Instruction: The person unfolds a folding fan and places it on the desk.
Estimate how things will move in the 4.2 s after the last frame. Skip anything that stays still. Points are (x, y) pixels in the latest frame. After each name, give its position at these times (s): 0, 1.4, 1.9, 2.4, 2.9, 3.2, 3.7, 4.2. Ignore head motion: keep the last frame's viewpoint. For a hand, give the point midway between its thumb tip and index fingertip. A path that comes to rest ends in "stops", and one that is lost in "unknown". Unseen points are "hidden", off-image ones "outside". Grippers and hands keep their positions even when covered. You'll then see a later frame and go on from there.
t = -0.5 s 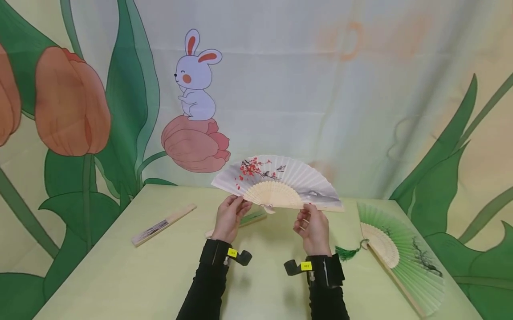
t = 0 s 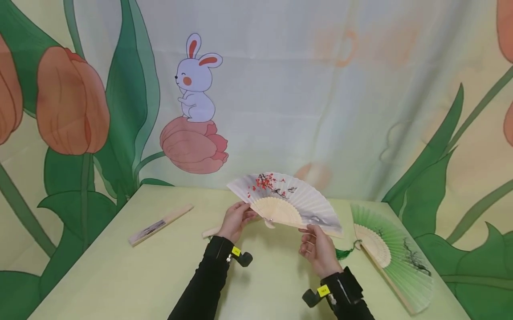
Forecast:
white folding fan with red blossoms: (282, 200) (318, 233) (318, 237) stops
green folding fan with tassel: (216, 231) (216, 231) (216, 231) (216, 231) (216, 231) (216, 231) (234, 228) (232, 227)
left hand: (251, 202) (284, 213) (284, 215) (278, 210) (261, 211) (248, 214) (233, 220) (230, 223)
right hand: (303, 224) (319, 256) (314, 263) (305, 257) (291, 240) (274, 230) (253, 221) (247, 221)

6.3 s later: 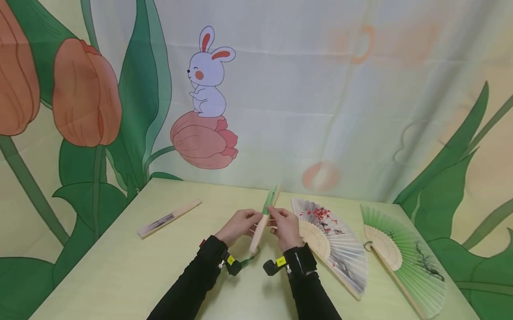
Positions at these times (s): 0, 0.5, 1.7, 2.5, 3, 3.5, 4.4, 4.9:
green folding fan with tassel: (265, 219) (274, 206) (299, 187) (296, 185) stops
left hand: (263, 215) (271, 212) (272, 210) (268, 208) (266, 208) stops
right hand: (268, 207) (274, 201) (280, 199) (284, 199) (287, 198) (288, 198) (292, 198) (293, 198)

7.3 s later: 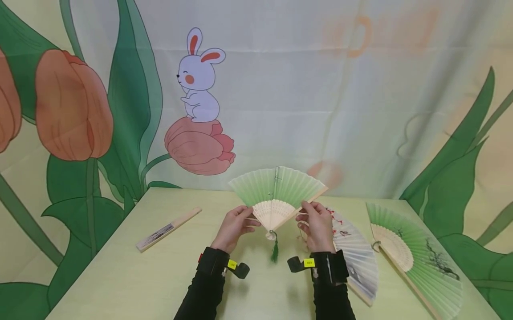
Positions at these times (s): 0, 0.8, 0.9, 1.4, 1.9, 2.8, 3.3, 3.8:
green folding fan with tassel: (276, 198) (274, 196) (274, 196) (273, 194) (271, 191) (269, 188) (267, 187) (263, 189)
left hand: (254, 209) (249, 207) (249, 207) (247, 207) (244, 206) (241, 205) (238, 205) (234, 206)

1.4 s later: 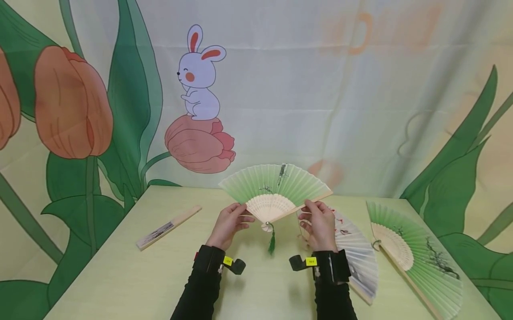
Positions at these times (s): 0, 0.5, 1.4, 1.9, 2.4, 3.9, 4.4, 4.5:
green folding fan with tassel: (273, 193) (270, 190) (266, 187) (264, 186) (259, 188) (243, 229) stops
left hand: (247, 205) (245, 205) (242, 203) (238, 203) (234, 205) (223, 214) (210, 212) (202, 214)
right hand: (304, 200) (306, 200) (308, 199) (308, 199) (310, 200) (287, 269) stops

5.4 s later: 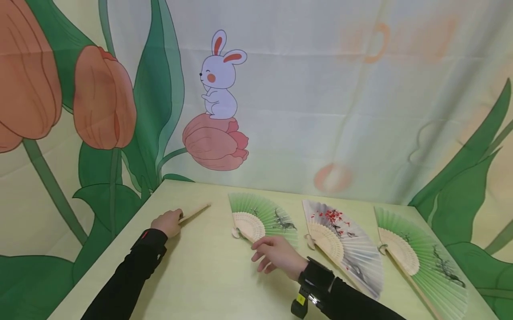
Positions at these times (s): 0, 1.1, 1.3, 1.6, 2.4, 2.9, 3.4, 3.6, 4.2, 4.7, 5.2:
white and purple patterned folding fan: (181, 221) (228, 231) (235, 234) (246, 227) (266, 228) (270, 229) (271, 228) (272, 225) (275, 220) (275, 216) (276, 214)
left hand: (183, 220) (233, 231) (238, 234) (243, 224) (258, 212) (266, 215) (266, 215) (265, 215) (256, 211) (249, 209) (245, 208)
right hand: (253, 245) (247, 227) (249, 234) (254, 235) (263, 230) (268, 231) (271, 229) (274, 228) (282, 229) (284, 229) (287, 230)

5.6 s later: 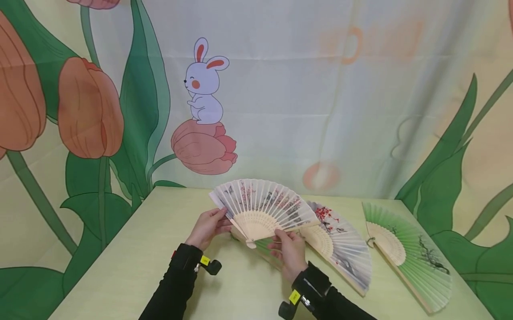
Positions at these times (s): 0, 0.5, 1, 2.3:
white and purple patterned folding fan: (260, 211) (255, 208) (243, 205) (187, 221)
left hand: (229, 208) (221, 206) (208, 203) (157, 212)
right hand: (274, 228) (277, 229) (281, 229) (227, 255)

